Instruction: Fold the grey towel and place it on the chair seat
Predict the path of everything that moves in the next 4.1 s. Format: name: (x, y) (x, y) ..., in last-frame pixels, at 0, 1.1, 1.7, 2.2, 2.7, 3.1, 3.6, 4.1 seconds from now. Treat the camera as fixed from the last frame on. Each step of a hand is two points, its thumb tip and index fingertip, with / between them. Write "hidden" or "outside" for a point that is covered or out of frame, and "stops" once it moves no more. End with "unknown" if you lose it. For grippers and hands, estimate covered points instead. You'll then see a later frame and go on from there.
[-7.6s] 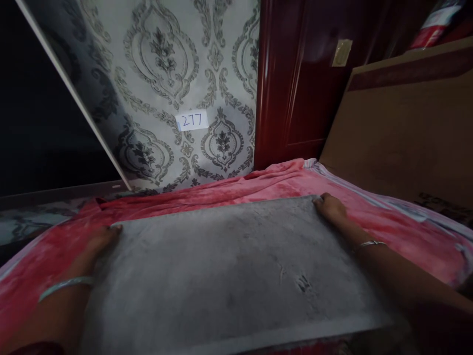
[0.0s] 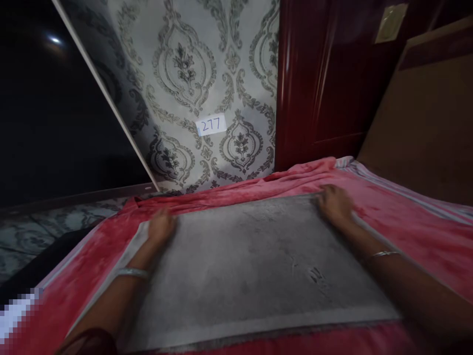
left hand: (176, 217)/(174, 211) (191, 225)/(190, 216) unknown
right hand: (314, 195)/(315, 189) (305, 202)/(308, 195) (309, 208)/(309, 201) (352, 241)/(347, 224) (373, 271)/(359, 255) (305, 325)/(288, 308) (303, 318)/(287, 307) (309, 324)/(294, 317)

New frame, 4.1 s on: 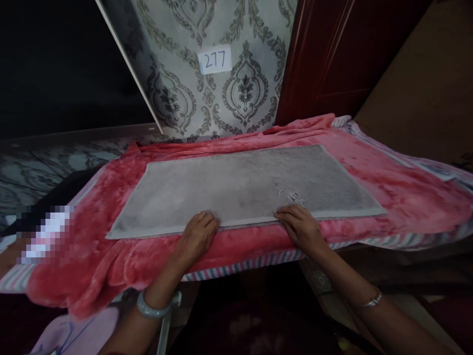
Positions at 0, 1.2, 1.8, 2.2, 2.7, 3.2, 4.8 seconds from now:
left hand: (217, 225)/(219, 230) (185, 228)/(183, 212) (230, 198)/(230, 182) (229, 197)/(228, 182) (229, 197)/(228, 182) (224, 196)/(225, 182) (172, 172)/(163, 168)
right hand: (280, 219)/(271, 218) (251, 237)/(240, 221) (302, 194)/(300, 182) (315, 192)/(315, 179) (311, 176)/(313, 165) (302, 174)/(302, 165) unknown

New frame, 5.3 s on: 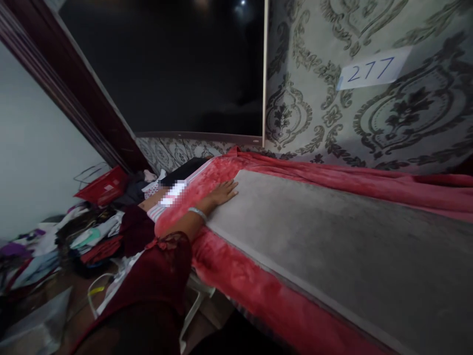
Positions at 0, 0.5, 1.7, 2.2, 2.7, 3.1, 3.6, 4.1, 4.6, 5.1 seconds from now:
grey towel: (351, 242) (351, 242) (351, 242) (382, 268) (420, 287) (423, 277) (421, 277) (436, 281) (433, 284) (433, 284)
left hand: (237, 192)/(237, 183) (225, 212)/(230, 201) (211, 203)/(211, 198) (218, 200)/(213, 205) (280, 176)/(278, 180) (368, 282)/(371, 274) (355, 287)/(368, 291) (383, 308)/(392, 307) (388, 317)/(408, 315) (377, 306)/(397, 301)

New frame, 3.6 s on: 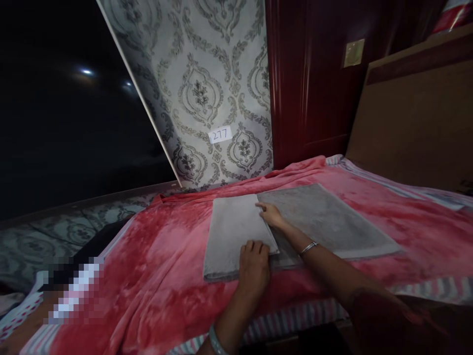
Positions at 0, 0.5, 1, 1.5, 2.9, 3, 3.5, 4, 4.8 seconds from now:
grey towel: (277, 227) (282, 225) (280, 227) (280, 227) (271, 224) (262, 226) (246, 241) stops
left hand: (263, 254)/(269, 252) (279, 256)/(281, 252) (281, 259)/(287, 251) (269, 255)/(275, 246) (220, 211)/(218, 205) (207, 212)/(206, 205) (194, 229)/(191, 220) (229, 219)/(232, 212) (226, 222)/(227, 214)
right hand: (262, 212)/(255, 203) (266, 214)/(263, 202) (267, 212)/(262, 203) (259, 212)/(258, 201) (241, 216)/(242, 205) (234, 217)/(235, 207) (218, 246)/(219, 228) (216, 270)/(214, 244) (247, 305)/(230, 289)

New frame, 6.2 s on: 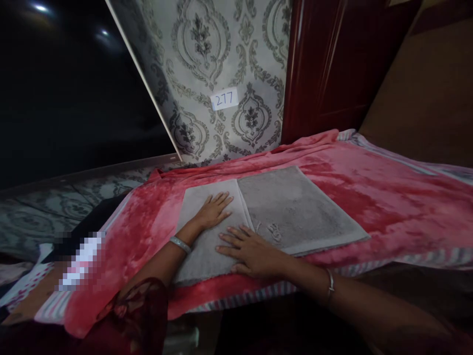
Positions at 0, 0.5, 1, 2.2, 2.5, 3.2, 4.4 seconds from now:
grey towel: (253, 214) (253, 214) (253, 214) (235, 222) (223, 225) stops
left hand: (230, 212)/(234, 198) (228, 193)/(227, 184) (235, 194)/(231, 185) (224, 186)/(227, 183) (202, 194)/(206, 196) (194, 206)/(196, 199) (212, 205)/(209, 192)
right hand: (230, 272)/(216, 249) (229, 271)/(216, 249) (289, 222)/(278, 208) (250, 179)/(241, 169) (199, 234)/(189, 219) (258, 207)/(255, 203) (237, 195)/(229, 188)

